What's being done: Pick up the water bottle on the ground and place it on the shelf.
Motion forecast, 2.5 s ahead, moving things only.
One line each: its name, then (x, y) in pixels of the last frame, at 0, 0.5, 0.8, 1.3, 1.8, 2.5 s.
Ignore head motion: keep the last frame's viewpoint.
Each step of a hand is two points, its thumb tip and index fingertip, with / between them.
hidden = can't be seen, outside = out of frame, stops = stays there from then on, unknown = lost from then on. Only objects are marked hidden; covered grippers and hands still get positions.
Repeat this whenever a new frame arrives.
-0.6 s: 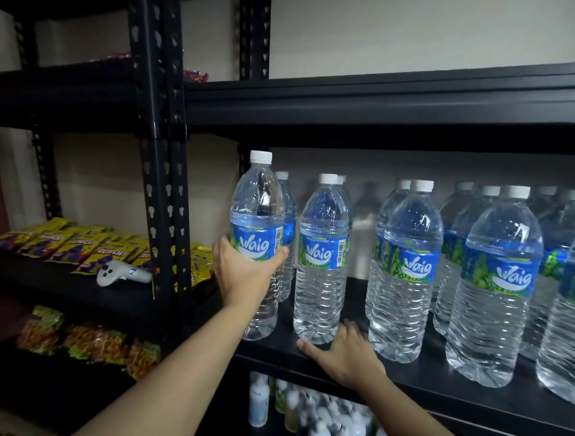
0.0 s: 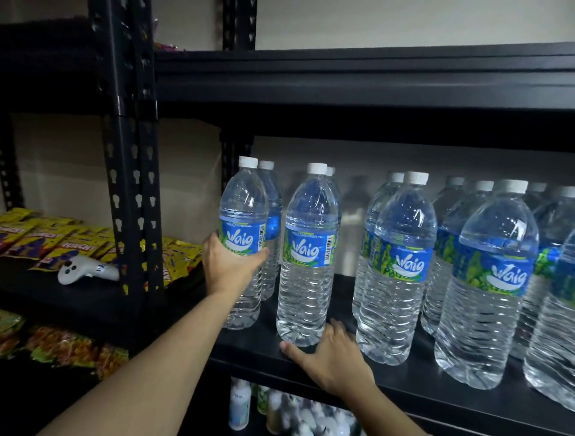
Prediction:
left hand: (268, 250)/(228, 235) (263, 304)/(231, 279) (264, 306)/(228, 288) (263, 306)/(228, 287) (265, 305)/(227, 289) (266, 308)/(210, 281)

